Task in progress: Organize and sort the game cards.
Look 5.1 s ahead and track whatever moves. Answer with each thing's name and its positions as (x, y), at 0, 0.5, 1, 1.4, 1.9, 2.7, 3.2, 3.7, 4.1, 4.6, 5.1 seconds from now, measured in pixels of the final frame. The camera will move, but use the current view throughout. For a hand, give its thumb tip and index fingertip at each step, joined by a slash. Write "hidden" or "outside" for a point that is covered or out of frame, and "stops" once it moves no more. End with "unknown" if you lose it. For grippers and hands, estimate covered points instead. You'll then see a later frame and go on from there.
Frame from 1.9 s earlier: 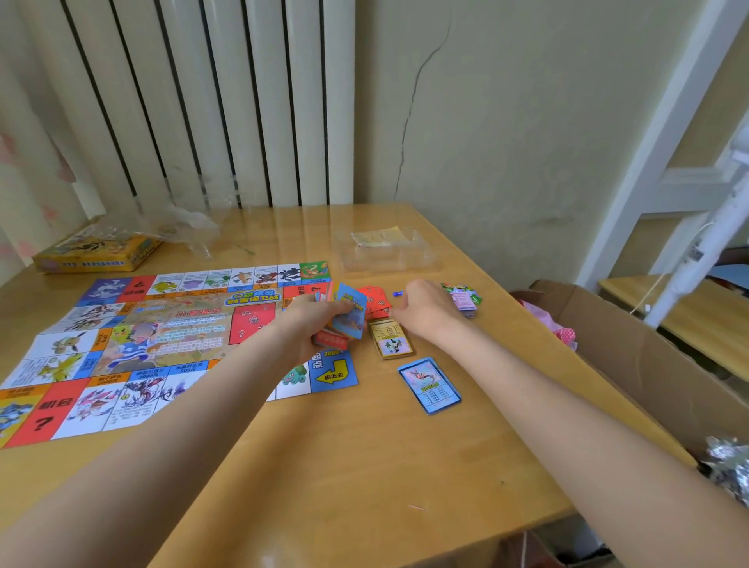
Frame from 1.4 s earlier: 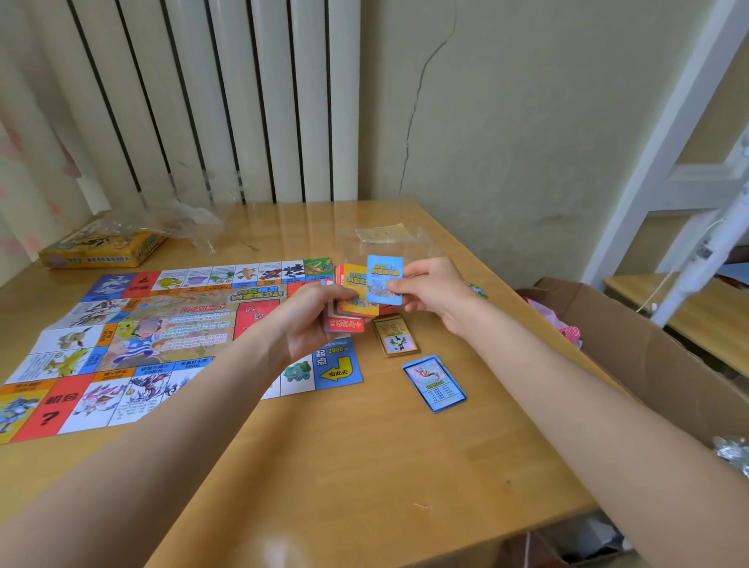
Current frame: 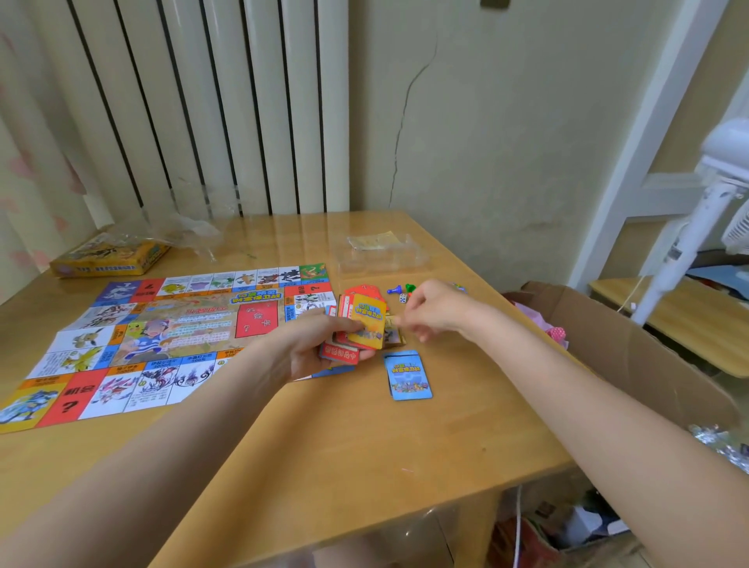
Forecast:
stack of mixed game cards: (351, 330) (325, 304) (342, 303) (331, 295) (333, 294) (332, 285) (324, 278) (338, 274) (333, 278) (335, 280) (328, 270)
yellow game card: (366, 321) (389, 311) (386, 331) stops
small bunch of red cards: hidden (329, 295) (357, 286) (354, 279) (359, 274) (364, 274) (376, 278) (365, 283) (361, 303) (368, 294) (368, 294)
left hand: (364, 331)/(367, 327) (334, 305)/(335, 301) (359, 297)/(363, 293) (351, 291)/(353, 282) (346, 284)/(354, 278) (346, 278)/(353, 274) (331, 277)/(333, 274) (344, 275)/(347, 277) (338, 277)/(343, 280) (341, 279)/(344, 284) (339, 269)/(342, 270)
right hand: (387, 321)/(397, 323) (388, 310)/(394, 306) (366, 287)/(369, 298) (364, 284)/(365, 284) (367, 280)/(367, 277) (368, 281)/(366, 276) (381, 281)/(384, 275) (360, 278)/(363, 278) (353, 292)/(354, 290) (386, 280)/(381, 287) (353, 252)/(360, 264)

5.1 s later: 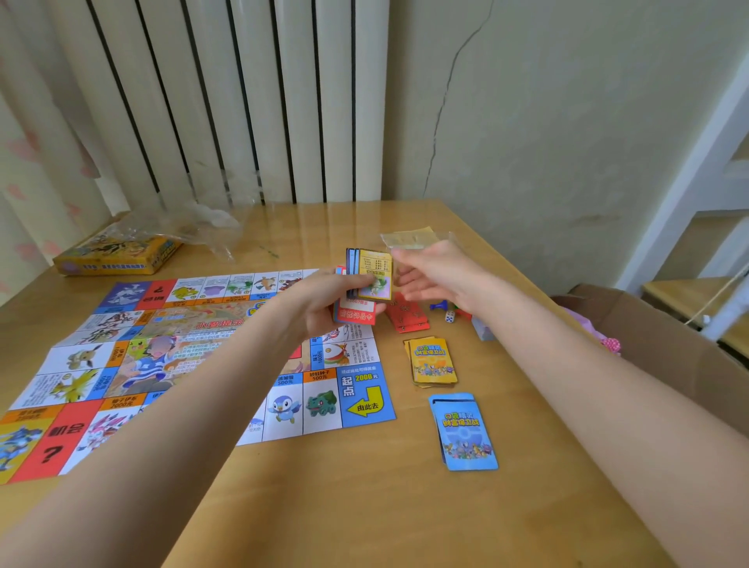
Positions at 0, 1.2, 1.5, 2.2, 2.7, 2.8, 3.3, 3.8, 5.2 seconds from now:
stack of mixed game cards: (363, 285) (371, 336) (378, 349) (368, 343) (381, 342) (375, 351) (380, 371) (383, 374) (362, 317)
pile of blue cards: hidden (383, 326) (400, 326) (439, 309) (432, 341) (459, 379) (463, 434) (477, 449) (477, 451)
left hand: (377, 284)/(380, 285) (382, 336)/(384, 337) (396, 338)/(410, 333) (386, 315)/(397, 323) (415, 341)/(419, 320) (409, 344)/(413, 333) (383, 337)/(396, 348) (387, 365)/(394, 350) (366, 314)/(367, 305)
right hand: (393, 262)/(400, 275) (428, 351)/(448, 353) (412, 322)/(411, 321) (433, 318)/(421, 304) (441, 335)/(439, 321) (455, 368)/(452, 354) (453, 418)/(468, 391) (469, 446)/(464, 420) (405, 308)/(412, 292)

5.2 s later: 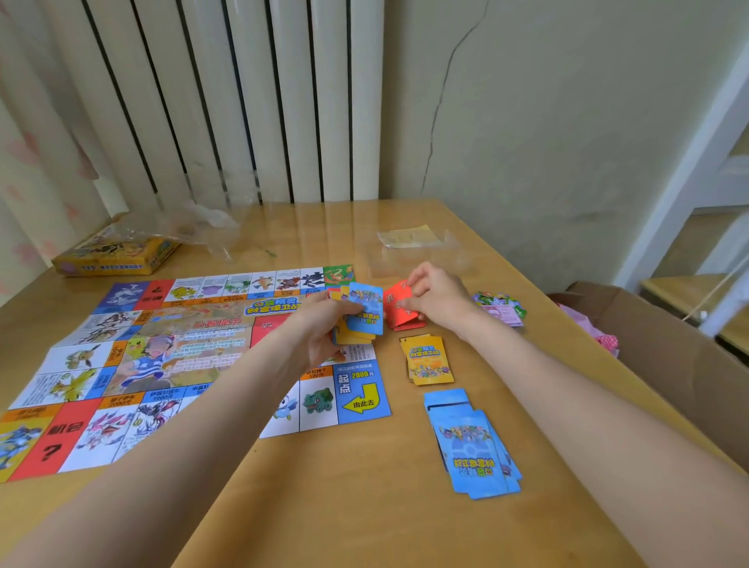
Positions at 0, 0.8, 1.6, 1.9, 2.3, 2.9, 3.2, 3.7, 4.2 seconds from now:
stack of mixed game cards: (358, 314) (373, 344) (398, 398) (408, 397) (395, 411) (387, 368) (395, 341) (379, 330) (383, 359)
pile of yellow cards: hidden (375, 353) (411, 437) (424, 433) (410, 457) (415, 392) (433, 332) (410, 330) (436, 368)
left hand: (362, 311)/(363, 302) (385, 327)/(397, 331) (426, 389)/(422, 384) (434, 391)/(430, 381) (421, 404)/(430, 413) (411, 349)/(417, 356) (398, 328)/(425, 326) (399, 317)/(406, 311) (390, 350)/(400, 354)
right hand: (402, 305)/(408, 289) (435, 331)/(431, 310) (497, 508)/(437, 394) (479, 474)/(440, 393) (470, 422)/(453, 388) (430, 364)/(435, 360) (423, 316)/(430, 318) (412, 321)/(416, 309) (438, 355)/(452, 347)

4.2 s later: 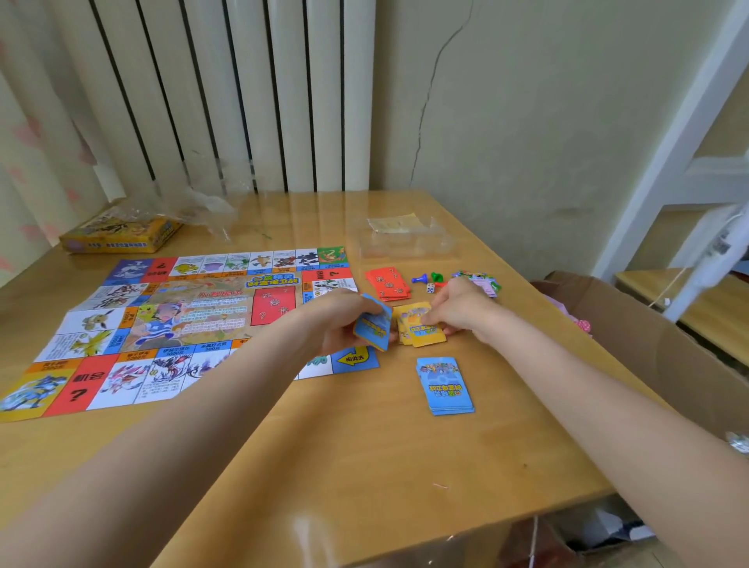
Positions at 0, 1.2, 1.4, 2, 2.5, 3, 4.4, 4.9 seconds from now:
stack of mixed game cards: (372, 322) (377, 302) (361, 304) (378, 318) (356, 308) (376, 302) hidden hidden
red game card: hidden hidden hidden hidden hidden (378, 295) (398, 246) (387, 283)
left hand: (378, 314)/(387, 317) (377, 300)/(392, 291) (359, 303)/(370, 295) (385, 315)/(391, 309) (359, 295)/(369, 295) (386, 294)/(404, 292) (363, 263)/(368, 267) (369, 249)/(376, 266)
right hand: (422, 321)/(434, 313) (412, 287)/(409, 266) (429, 331)/(417, 320) (416, 313)/(429, 321) (411, 325)/(430, 317) (395, 297)/(404, 293) (405, 245)/(409, 255) (386, 296)/(388, 281)

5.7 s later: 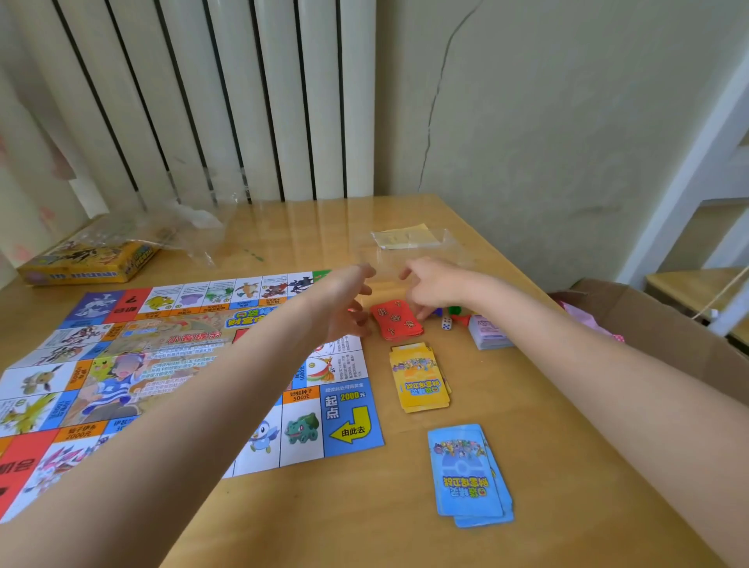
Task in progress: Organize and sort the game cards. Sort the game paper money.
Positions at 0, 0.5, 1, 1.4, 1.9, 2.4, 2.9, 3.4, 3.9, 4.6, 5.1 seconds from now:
pile of blue cards: (468, 474) (468, 474) (468, 474) (468, 474) (468, 474) (468, 474) (459, 472) (460, 461) (458, 466) (449, 468) (449, 468)
stack of paper play money: (489, 334) (489, 334) (489, 334) (489, 334) (489, 334) (489, 334) (489, 334) (489, 334) (488, 332) (487, 331) (478, 305)
pink play banknote: hidden hidden hidden hidden hidden hidden hidden hidden hidden (490, 333) (481, 310)
left hand: (376, 273)/(376, 296) (387, 268)/(381, 290) (424, 385)/(407, 342) (422, 407)/(411, 344) (424, 403)/(414, 339) (409, 386)/(396, 353) (425, 451)/(431, 466) (474, 512)/(447, 412) (474, 505)/(440, 410) (486, 304)/(482, 313) (464, 283)/(481, 304)
right hand: (409, 299)/(395, 282) (413, 298)/(395, 287) (441, 338)/(420, 336) (448, 348)/(409, 341) (446, 346)/(420, 343) (475, 359)/(453, 362) (466, 410)/(454, 425) (484, 414)/(457, 408) (486, 374)/(461, 381) (484, 330)/(505, 310) (476, 314)/(469, 291)

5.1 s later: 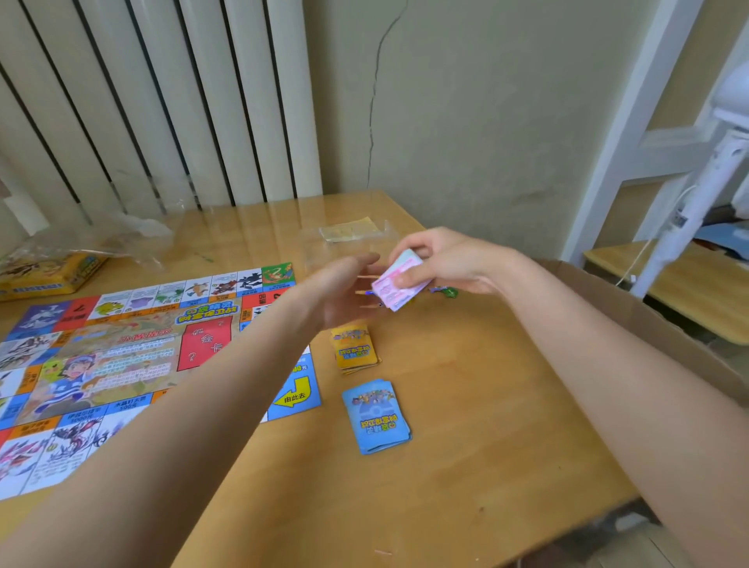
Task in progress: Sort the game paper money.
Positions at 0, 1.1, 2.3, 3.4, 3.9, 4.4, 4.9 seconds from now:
stack of paper play money: (400, 280) (361, 296) (361, 307) (382, 318) (395, 329) (396, 339) (398, 323)
pink play banknote: (399, 282) (369, 301) (416, 319) (424, 323) (424, 323) (424, 323) hidden
purple play banknote: hidden hidden (366, 314) (435, 352) (442, 364) stops
blue play banknote: hidden hidden hidden (388, 328) (415, 348) (466, 390) (468, 392)
green play banknote: hidden hidden hidden hidden (392, 340) (398, 349) (414, 344)
left hand: (387, 262)/(402, 278) (372, 300)/(388, 303) (372, 319)/(375, 308) (396, 333)/(395, 321) (407, 329)/(412, 332) (409, 342)/(407, 332) (402, 328)/(421, 332)
right hand: (396, 286)/(389, 268) (376, 299)/(389, 284) (422, 304)/(428, 292) (457, 347)/(459, 345) (430, 346)/(431, 334) (475, 377)/(489, 368) (418, 343)/(431, 331)

